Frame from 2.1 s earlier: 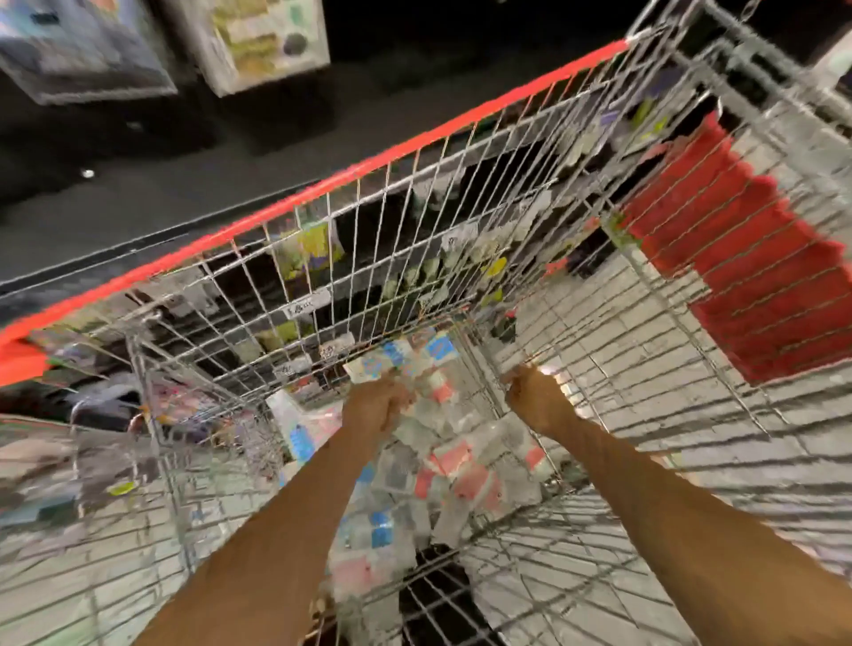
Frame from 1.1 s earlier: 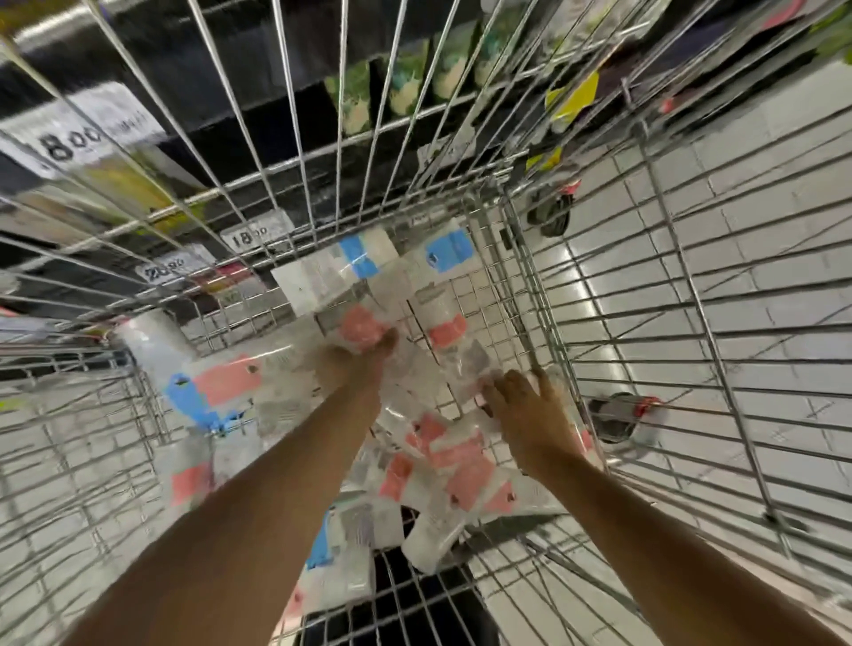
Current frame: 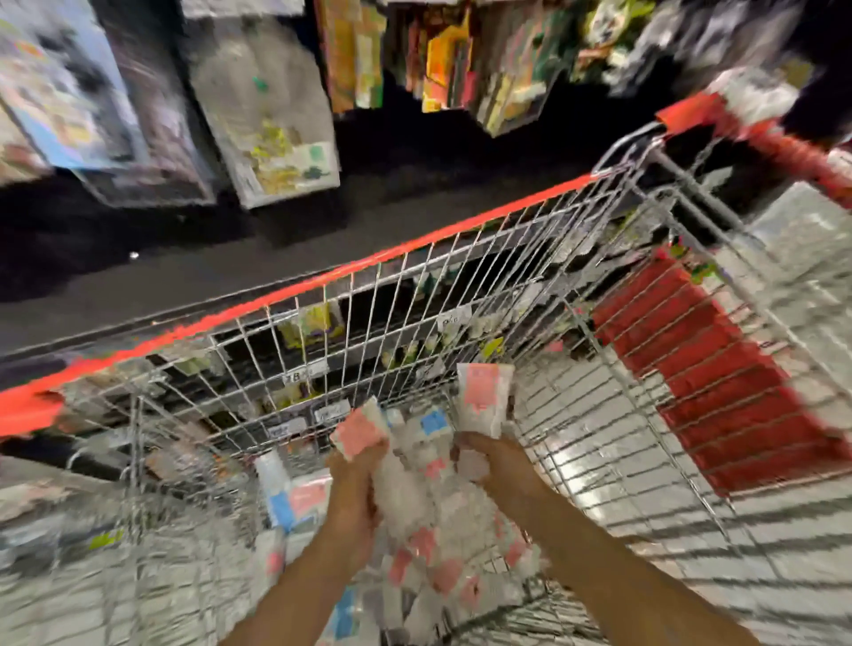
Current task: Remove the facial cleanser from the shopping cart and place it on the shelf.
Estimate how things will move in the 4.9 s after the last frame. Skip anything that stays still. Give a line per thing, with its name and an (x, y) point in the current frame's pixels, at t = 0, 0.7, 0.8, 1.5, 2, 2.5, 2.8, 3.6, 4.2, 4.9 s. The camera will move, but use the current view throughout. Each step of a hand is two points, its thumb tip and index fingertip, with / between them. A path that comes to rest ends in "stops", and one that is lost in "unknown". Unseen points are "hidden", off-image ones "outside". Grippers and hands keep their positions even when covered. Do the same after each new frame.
white and pink cleanser tube: (369, 444) (207, 600) outside hidden hidden hidden hidden hidden hidden hidden
white and pink cleanser tube: (481, 410) (377, 619) outside hidden hidden hidden hidden hidden hidden hidden
left hand: (387, 443)/(381, 444) (202, 617)/(224, 560) outside/(133, 609) unknown
right hand: (452, 444)/(456, 429) (354, 616)/(353, 560) (295, 645)/(298, 591) unknown

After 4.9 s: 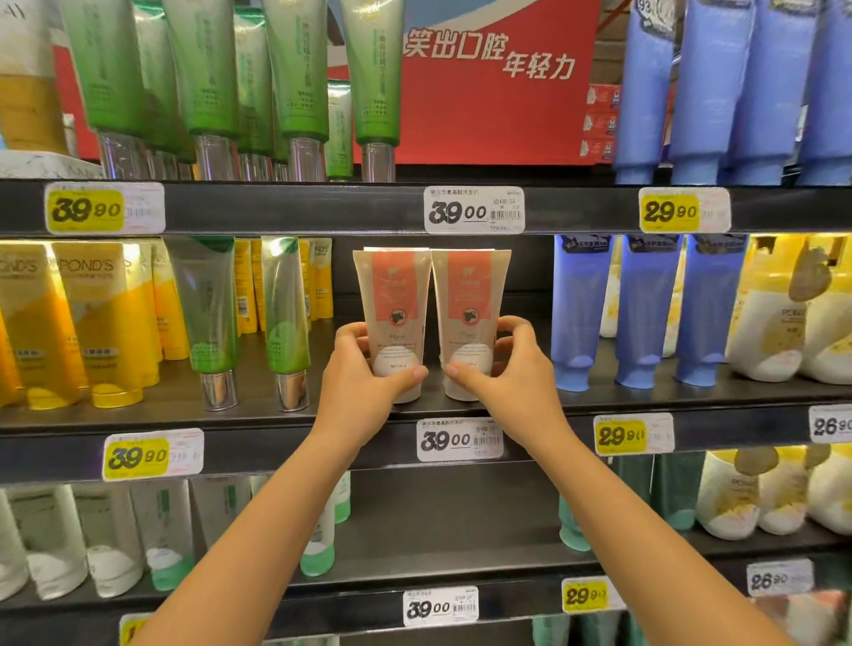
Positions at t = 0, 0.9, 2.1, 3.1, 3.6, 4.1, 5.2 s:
left hand: (425, 366)/(377, 322) (509, 606)/(527, 614) unknown
right hand: (445, 362)/(486, 322) outside unknown

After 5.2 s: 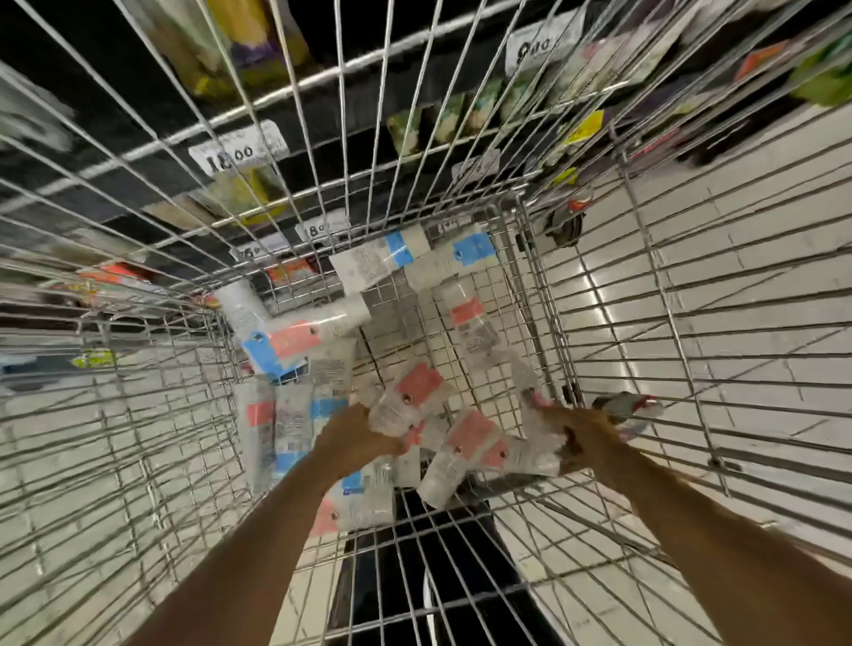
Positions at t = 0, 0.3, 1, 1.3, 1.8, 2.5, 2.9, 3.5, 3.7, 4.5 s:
white and pink cleanser tube: (406, 398) (375, 344) hidden hidden hidden hidden hidden hidden hidden hidden
white and pink cleanser tube: (535, 404) (508, 317) hidden hidden hidden hidden hidden hidden hidden hidden
left hand: (411, 446)/(393, 423) (391, 408)/(361, 380) unknown
right hand: (534, 407)/(534, 419) (521, 354)/(495, 350) unknown

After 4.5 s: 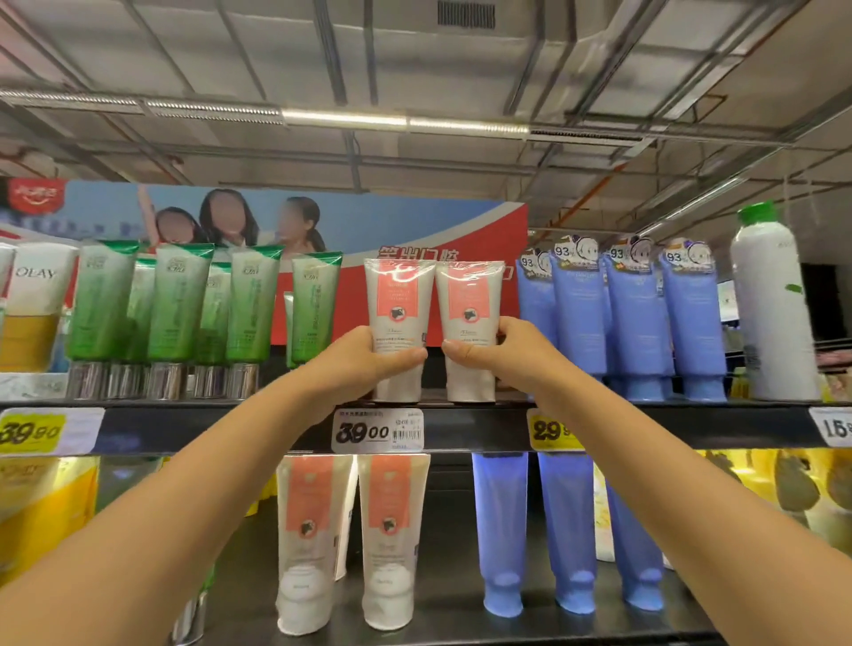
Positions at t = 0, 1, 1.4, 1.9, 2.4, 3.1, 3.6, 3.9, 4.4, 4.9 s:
white and pink cleanser tube: (398, 328) (402, 346) (403, 342) (374, 377) hidden hidden hidden hidden hidden hidden
white and pink cleanser tube: (470, 329) (448, 342) (447, 339) (420, 379) hidden hidden hidden hidden hidden hidden
left hand: (428, 346)/(423, 348) (421, 369)/(392, 352) (406, 356)/(400, 349) (459, 529)/(458, 503) outside unknown
right hand: (442, 342)/(457, 331) (423, 365)/(450, 357) (436, 350)/(461, 331) (617, 572)/(608, 577) unknown

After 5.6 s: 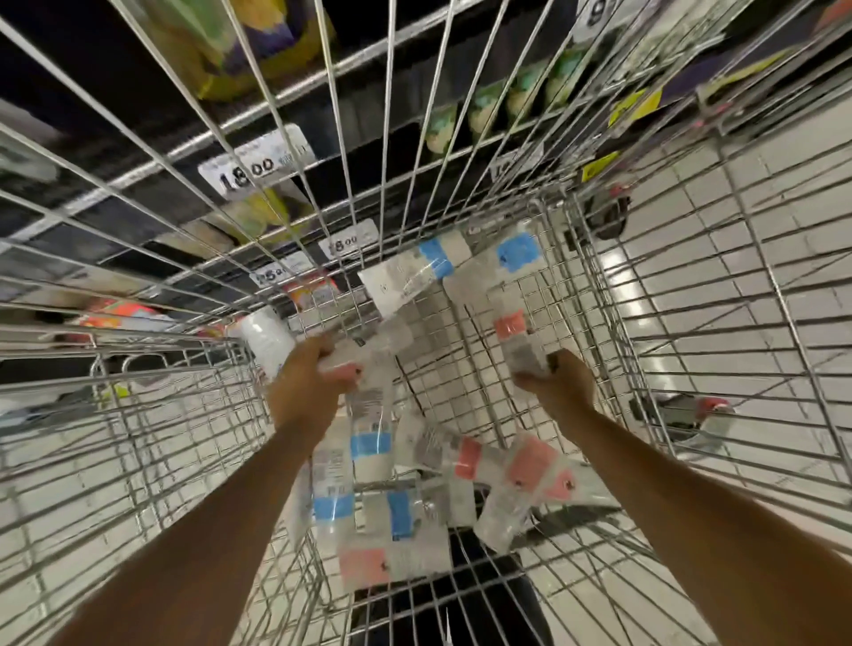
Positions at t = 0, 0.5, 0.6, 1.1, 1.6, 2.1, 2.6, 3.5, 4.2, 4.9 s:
white and pink cleanser tube: (362, 356) (369, 370) (373, 374) (379, 390) outside hidden hidden hidden hidden hidden
white and pink cleanser tube: (516, 336) (555, 361) (567, 368) (652, 385) outside hidden hidden hidden hidden hidden
left hand: (362, 367)/(336, 341) (354, 367)/(339, 359) (355, 370)/(349, 361) (325, 390)/(329, 380) unknown
right hand: (511, 377)/(536, 370) (572, 365)/(578, 355) (593, 360)/(588, 357) (764, 307)/(675, 336) unknown

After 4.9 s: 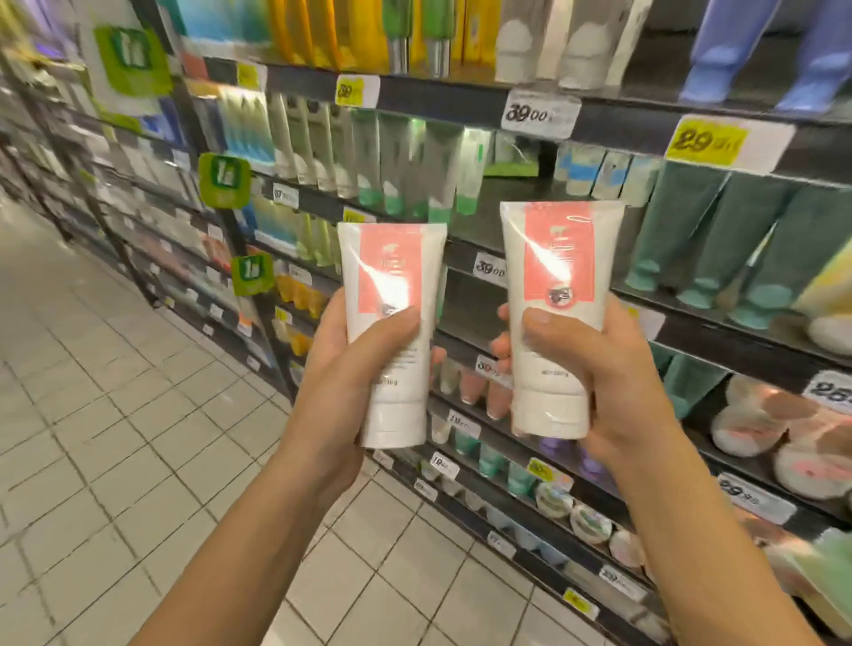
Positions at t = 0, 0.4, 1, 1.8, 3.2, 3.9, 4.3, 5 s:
white and pink cleanser tube: (393, 333) (409, 90) outside outside outside hidden hidden hidden
white and pink cleanser tube: (558, 317) (558, 56) outside outside outside hidden hidden hidden
left hand: (417, 312)/(407, 274) (427, 63)/(437, 31) outside outside outside (554, 283)/(566, 281) (521, 495)/(530, 506) outside
right hand: (519, 317)/(518, 279) (514, 44)/(531, 27) outside outside outside (665, 349)/(640, 350) outside unknown

